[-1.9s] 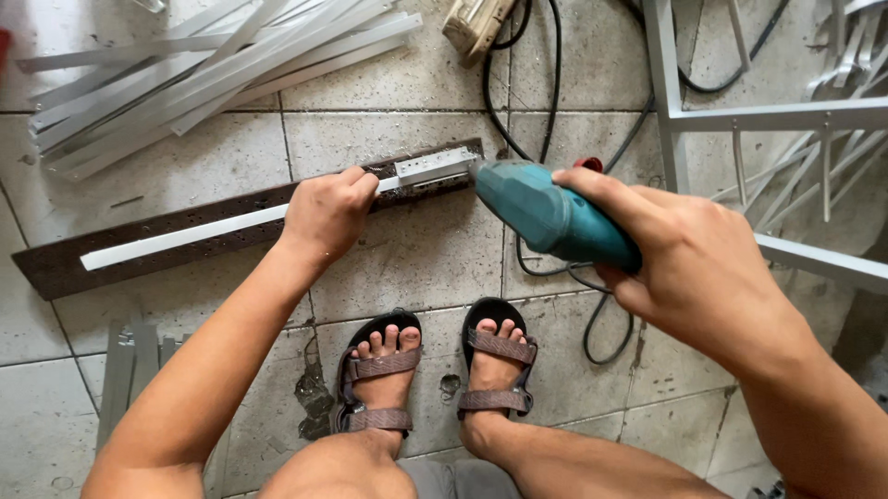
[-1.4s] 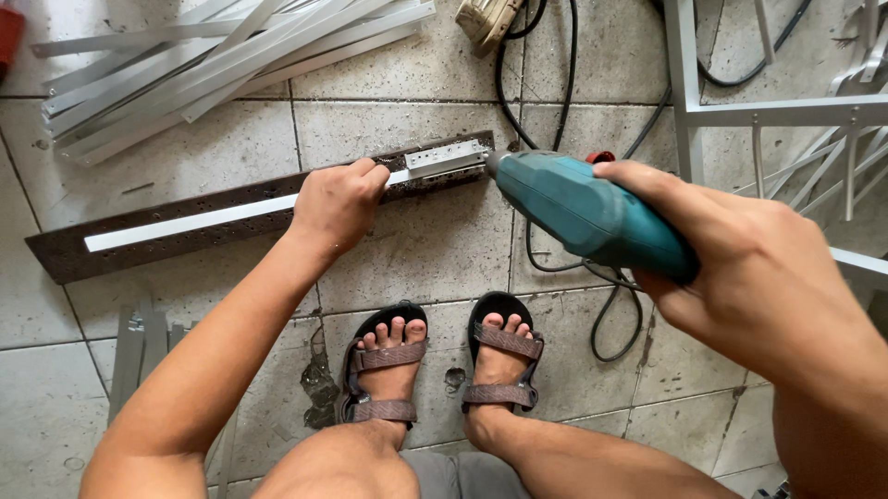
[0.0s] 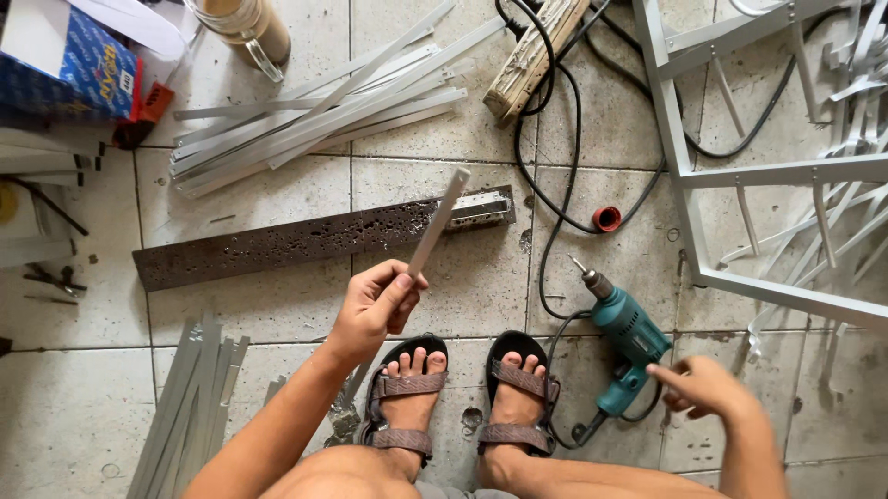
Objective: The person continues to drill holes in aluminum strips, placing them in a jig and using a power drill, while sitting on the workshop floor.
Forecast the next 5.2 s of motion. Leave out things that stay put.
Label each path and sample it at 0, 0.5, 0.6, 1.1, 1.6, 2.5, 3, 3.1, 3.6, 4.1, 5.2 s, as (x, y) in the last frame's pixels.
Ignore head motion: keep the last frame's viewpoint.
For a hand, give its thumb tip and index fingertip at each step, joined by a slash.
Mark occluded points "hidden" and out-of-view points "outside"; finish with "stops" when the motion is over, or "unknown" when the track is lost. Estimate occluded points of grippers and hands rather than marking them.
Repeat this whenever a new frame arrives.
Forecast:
single aluminum strip: (398, 294) (245, 236) (266, 249) (350, 326) (411, 353) (401, 383) (416, 368) (415, 369) (412, 365) (408, 364) (404, 299)
left hand: (411, 278)/(423, 289) (196, 217)/(221, 228) (211, 231)/(237, 235) (482, 335)/(482, 279) (461, 312)/(461, 310) (470, 338)/(474, 345) (463, 342)/(464, 355) (464, 337)/(464, 353) (460, 331)/(462, 345) (459, 326)/(460, 342) (394, 308)/(386, 311)
right hand: (647, 368)/(668, 395) (487, 298)/(467, 293) (493, 291)/(476, 290) (490, 302)/(480, 315) (480, 296)/(479, 285) (477, 325)/(483, 323) (474, 334)/(476, 337) (473, 334)/(473, 335) (473, 330)/(470, 327) (471, 330)/(464, 327) (548, 274)/(542, 280)

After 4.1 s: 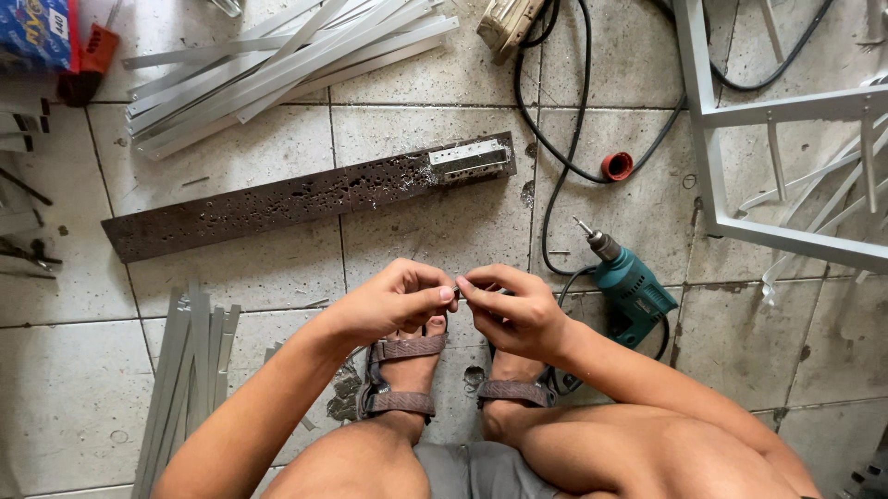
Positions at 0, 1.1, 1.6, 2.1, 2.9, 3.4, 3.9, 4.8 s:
teal power drill: (634, 287) (634, 287) (634, 287) (634, 287) (634, 287) (632, 290) (665, 231) (606, 187)
single aluminum strip: (402, 335) (399, 264) (358, 259) (350, 210) (337, 198) stops
left hand: (456, 294)/(457, 310) (390, 272)/(381, 276) (441, 240)/(443, 226) (401, 204)/(401, 199) (391, 184)/(386, 183) (393, 184)/(385, 187) (395, 182)/(382, 189) (393, 182)/(380, 193)
right hand: (469, 298)/(461, 295) (553, 232)/(547, 239) (533, 209)/(529, 211) (527, 176)/(524, 177) (686, 283)/(704, 271) (641, 325)/(649, 310) (718, 304)/(756, 230) (681, 262)/(684, 173)

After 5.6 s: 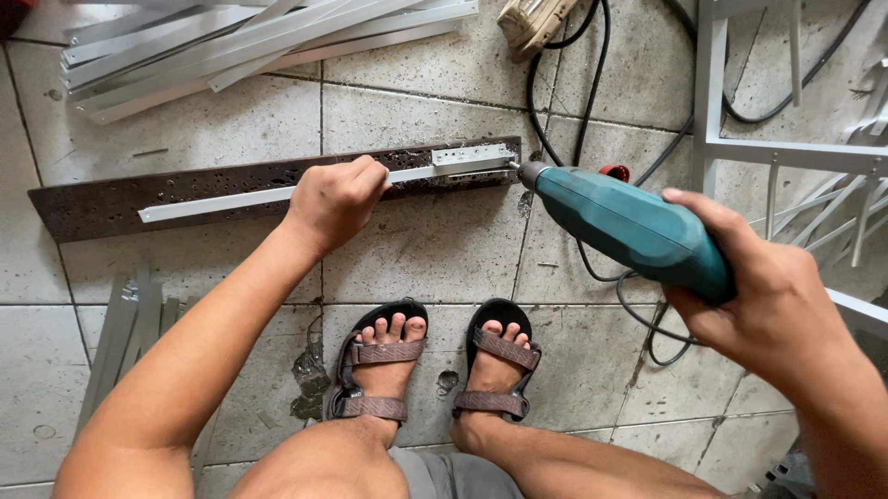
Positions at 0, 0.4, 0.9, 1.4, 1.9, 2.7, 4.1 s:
teal power drill: (627, 226) (614, 205) (588, 195) (576, 182) (572, 181) (557, 169) (597, 157)
right hand: (678, 292)/(677, 199) (660, 267)/(620, 161) (653, 275)/(614, 168) (673, 268)/(644, 160) (672, 261)/(637, 158) (671, 250)/(635, 156) (668, 266)/(629, 160)

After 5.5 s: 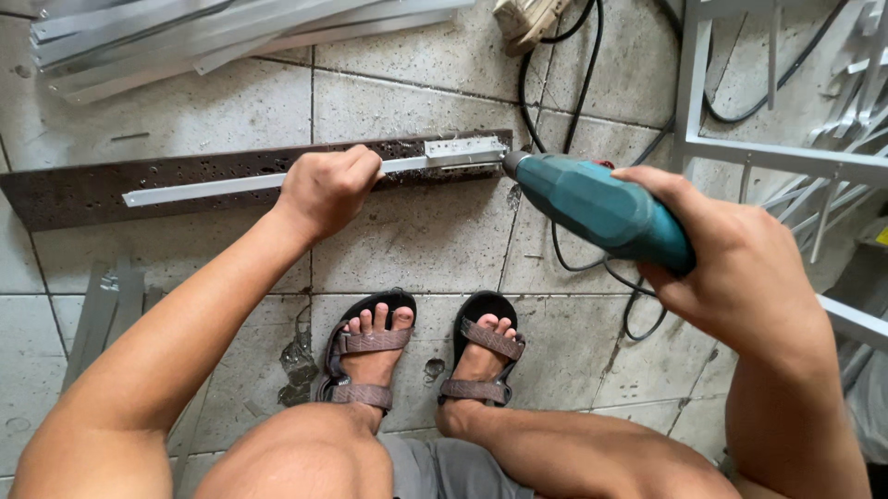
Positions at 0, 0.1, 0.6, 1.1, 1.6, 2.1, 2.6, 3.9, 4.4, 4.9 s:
teal power drill: (599, 208) (598, 207) (594, 204) (588, 210) (629, 226) (602, 297) (572, 298) stops
single aluminum strip: (314, 176) (312, 175) (313, 177) (308, 175) (305, 171) (242, 228) (382, 291) (510, 241) (224, 5) (287, 46)
left hand: (378, 165)/(360, 180) (377, 164)/(361, 178) (376, 166)/(362, 180) (356, 164)/(364, 179) (355, 167)/(367, 173) (332, 213)/(327, 195) (394, 285)/(399, 303) (486, 249)/(516, 240) (268, 9)/(262, 2) (328, 82)/outside
right hand: (652, 271)/(628, 173) (652, 273)/(626, 176) (647, 268)/(617, 169) (635, 269)/(604, 177) (677, 296)/(655, 191) (611, 334)/(601, 314) (573, 328)/(583, 309) (562, 252)/(537, 220) (451, 374)/(431, 343) (450, 350)/(441, 343)

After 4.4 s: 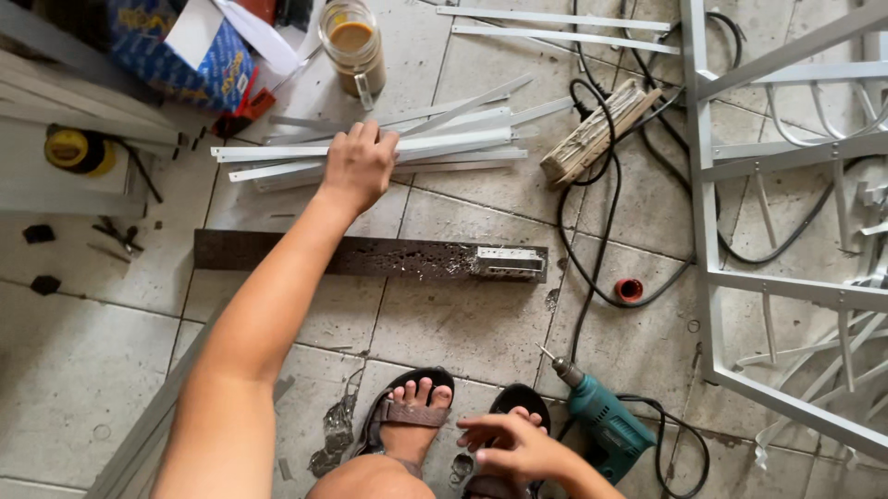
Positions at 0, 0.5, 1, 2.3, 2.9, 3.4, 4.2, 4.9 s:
single aluminum strip: (364, 147) (394, 173) hidden hidden hidden hidden hidden hidden
bundle of aluminum strips: (395, 150) (395, 150) (382, 162) (385, 157) (370, 164) (381, 165) (334, 171) (588, 87)
left hand: (389, 151)/(386, 147) (415, 197)/(387, 117) (381, 190)/(372, 149) (370, 177)/(367, 160) (360, 191)/(355, 162) (365, 185)/(366, 164) (299, 174)/(317, 168) (514, 142)/(497, 113)
right hand: (476, 457)/(460, 425) (478, 441)/(470, 432) (479, 440)/(474, 440) (483, 434)/(480, 433) (483, 430)/(481, 430) (484, 430)/(481, 429) (482, 411)/(476, 406) (509, 59)/(543, 59)

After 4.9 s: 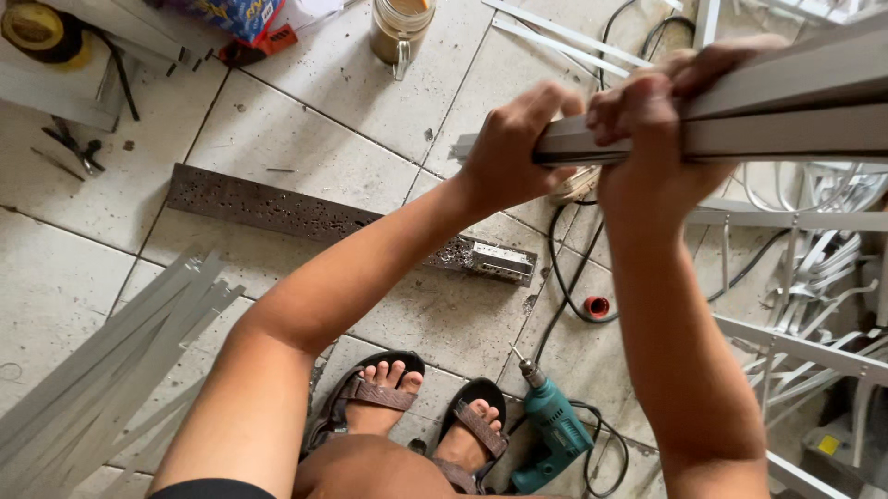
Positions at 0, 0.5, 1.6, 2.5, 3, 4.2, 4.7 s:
bundle of aluminum strips: (680, 122) (602, 157) (570, 150) (569, 141) (564, 147) (621, 159) (440, 137)
left hand: (570, 151)/(572, 121) (509, 171)/(505, 164) outside/(813, 135) (522, 212)/(515, 130) (540, 169)/(538, 156) (510, 180)/(511, 173) (336, 156)/(334, 135)
right hand: (639, 78)/(681, 88) (509, 144)/(522, 145) (541, 131)/(579, 173) (535, 120)/(554, 130) unknown

